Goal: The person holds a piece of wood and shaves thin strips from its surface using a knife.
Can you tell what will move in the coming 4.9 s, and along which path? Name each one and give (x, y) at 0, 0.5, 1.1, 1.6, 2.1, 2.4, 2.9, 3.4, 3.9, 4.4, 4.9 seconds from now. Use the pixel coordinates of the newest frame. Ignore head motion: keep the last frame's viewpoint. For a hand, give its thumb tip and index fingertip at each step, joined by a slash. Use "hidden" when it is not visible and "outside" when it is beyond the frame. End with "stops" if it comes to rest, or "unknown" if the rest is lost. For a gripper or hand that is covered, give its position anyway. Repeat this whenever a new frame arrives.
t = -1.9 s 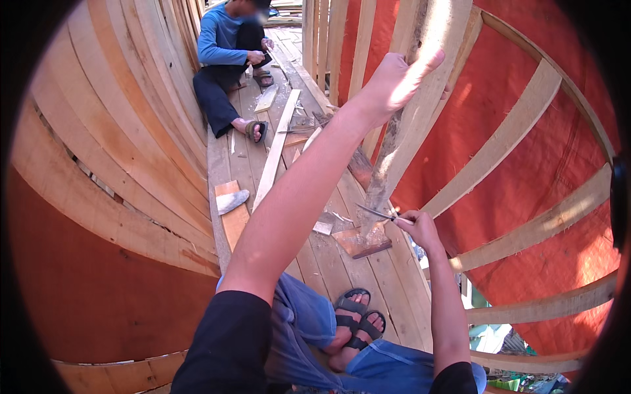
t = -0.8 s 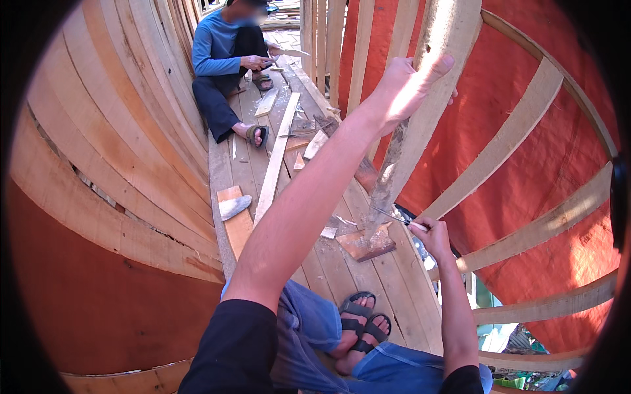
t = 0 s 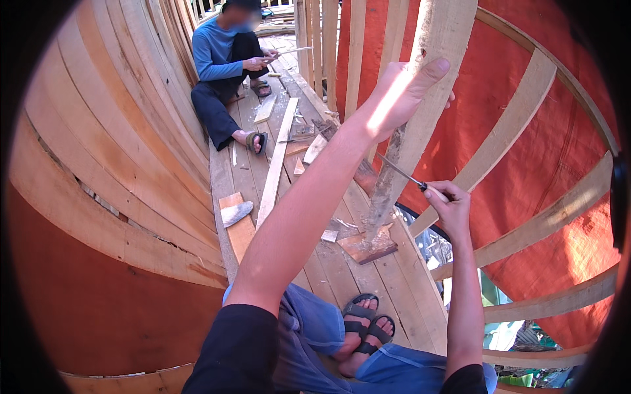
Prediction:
tapered wooden plank with bark edge: (419, 120) (420, 120) (423, 128) (427, 134) (421, 136) (422, 136) (420, 134) (423, 141) (416, 141) (420, 146) (424, 147)
curved-blade knife: (416, 182) (418, 177) (406, 206) (411, 204) (423, 183) (407, 204) (418, 182) (403, 214) (412, 194) (404, 214) (402, 212)
left hand: (449, 63)/(451, 84) (450, 62)/(450, 88) (457, 65)/(456, 83) (464, 69)/(463, 92) (464, 70)/(457, 100) (466, 70)/(459, 99) (461, 67)/(454, 97) (472, 71)/(464, 104) (466, 69)/(463, 96) (473, 71)/(469, 102) (476, 75)/(464, 109)
right hand: (423, 194)/(424, 188) (426, 189)/(429, 185) (418, 213)/(422, 210) (422, 209)/(427, 205) (427, 194)/(431, 192) (420, 209)/(424, 207) (422, 196)/(427, 194) (414, 221)/(424, 217) (416, 204)/(424, 206) (410, 221)/(423, 220) (409, 219)/(422, 218)

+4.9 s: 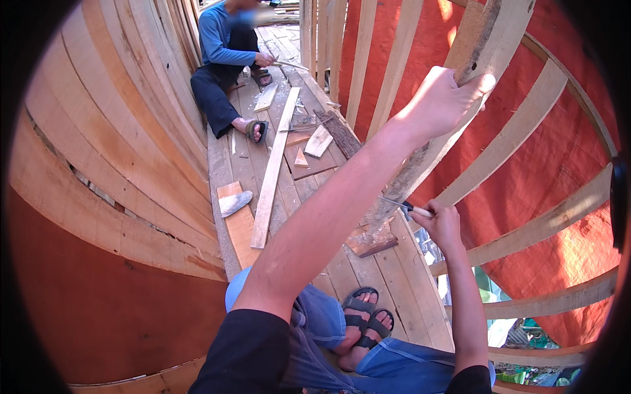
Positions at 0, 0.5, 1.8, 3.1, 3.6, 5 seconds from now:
tapered wooden plank with bark edge: (439, 143) (440, 139) (430, 119) (394, 57) (348, 128) (309, 193)
curved-blade knife: (405, 206) (410, 199) (429, 184) (347, 227) (344, 235) (352, 236)
left hand: (495, 78)/(479, 109) (491, 75)/(480, 102) (473, 60)/(460, 87) outside outside (193, 139)/(212, 116)
right hand: (413, 213)/(425, 213) (413, 211)/(423, 212) (434, 191)/(441, 192) (339, 245)/(343, 246) (338, 250)/(338, 251) (345, 247)/(341, 257)

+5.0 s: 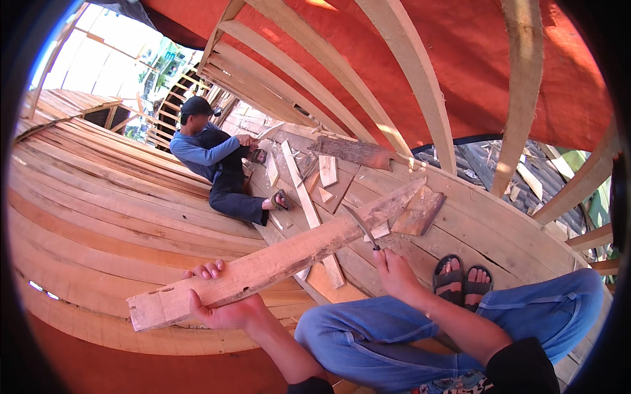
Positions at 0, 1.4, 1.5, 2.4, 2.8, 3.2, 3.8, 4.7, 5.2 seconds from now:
tapered wooden plank with bark edge: (276, 261) (289, 252) (288, 253) (279, 257) stops
curved-blade knife: (373, 241) (397, 229) (397, 231) (357, 252) (374, 244) (368, 247) (398, 234) (377, 240) (403, 233)
left hand: (189, 290)/(190, 273) (186, 287)/(186, 267) (186, 290)/(185, 268) (205, 269)/(212, 257) (206, 267)/(214, 257) (204, 265)/(213, 255) (205, 269)/(211, 253) (209, 271)/(214, 255) (210, 272)/(214, 255)
right hand: (371, 256)/(378, 263) (399, 237)/(404, 249) (398, 241)/(404, 253) (360, 270)/(368, 269) (378, 257)/(383, 262) (379, 255)/(383, 261) (400, 243)/(403, 251) (384, 248)/(388, 256) (402, 240)/(405, 251)

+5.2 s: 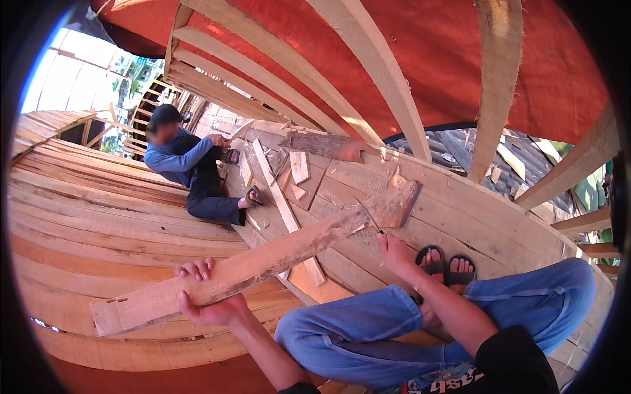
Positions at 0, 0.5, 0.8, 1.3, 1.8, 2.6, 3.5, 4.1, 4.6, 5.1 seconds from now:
tapered wooden plank with bark edge: (246, 268) (250, 266) (250, 266) (252, 264) (255, 266) (259, 254) (258, 254) (255, 256) (253, 256) (250, 262)
curved-blade knife: (377, 227) (355, 234) (363, 228) (388, 219) (374, 222) (397, 213) (394, 211) (400, 207) (391, 207) (384, 209)
left hand: (180, 292)/(182, 274) (180, 292)/(183, 275) (180, 293)/(181, 276) (181, 295)/(182, 277) (183, 300)/(182, 281) (178, 282)/(182, 269) stops
right hand: (376, 235)/(380, 245) (364, 242)/(370, 250) (370, 238)/(375, 246) (387, 229)/(391, 236) (380, 231)/(383, 241) (395, 217)/(396, 227) (394, 217)/(397, 227) (397, 212)/(401, 223) stops

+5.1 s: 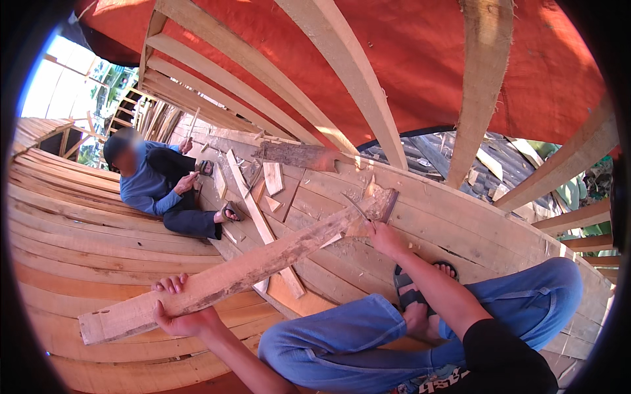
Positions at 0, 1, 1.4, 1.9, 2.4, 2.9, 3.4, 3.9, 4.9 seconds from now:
curved-blade knife: (365, 218) (381, 211) (371, 215) (380, 212) (368, 212) (380, 211) (377, 209) (371, 210) (377, 211)
left hand: (157, 299)/(160, 288) (158, 298)/(159, 286) (158, 300)/(160, 287) (158, 302)/(161, 289) (159, 304)/(162, 291) (161, 303)/(162, 289) (160, 309)/(161, 292) (164, 310)/(163, 292) (170, 322)/(164, 299)

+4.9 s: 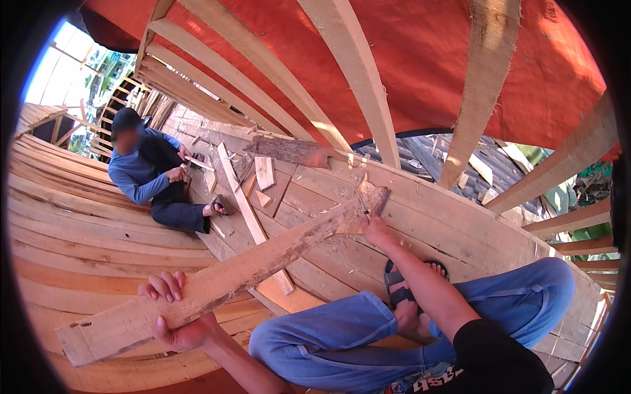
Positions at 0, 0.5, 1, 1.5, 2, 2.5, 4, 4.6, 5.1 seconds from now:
curved-blade knife: (365, 211) (349, 212) (362, 211) (373, 210) (368, 208) (356, 212) (372, 206) (366, 211) (378, 209)
right hand: (363, 216)/(369, 223) (354, 220)/(361, 221) (364, 217)/(370, 221) (369, 214)/(376, 221) (367, 214)/(374, 219) (364, 217)/(369, 223) (370, 218)/(376, 218) (372, 220)/(377, 219) (376, 219)/(381, 217)

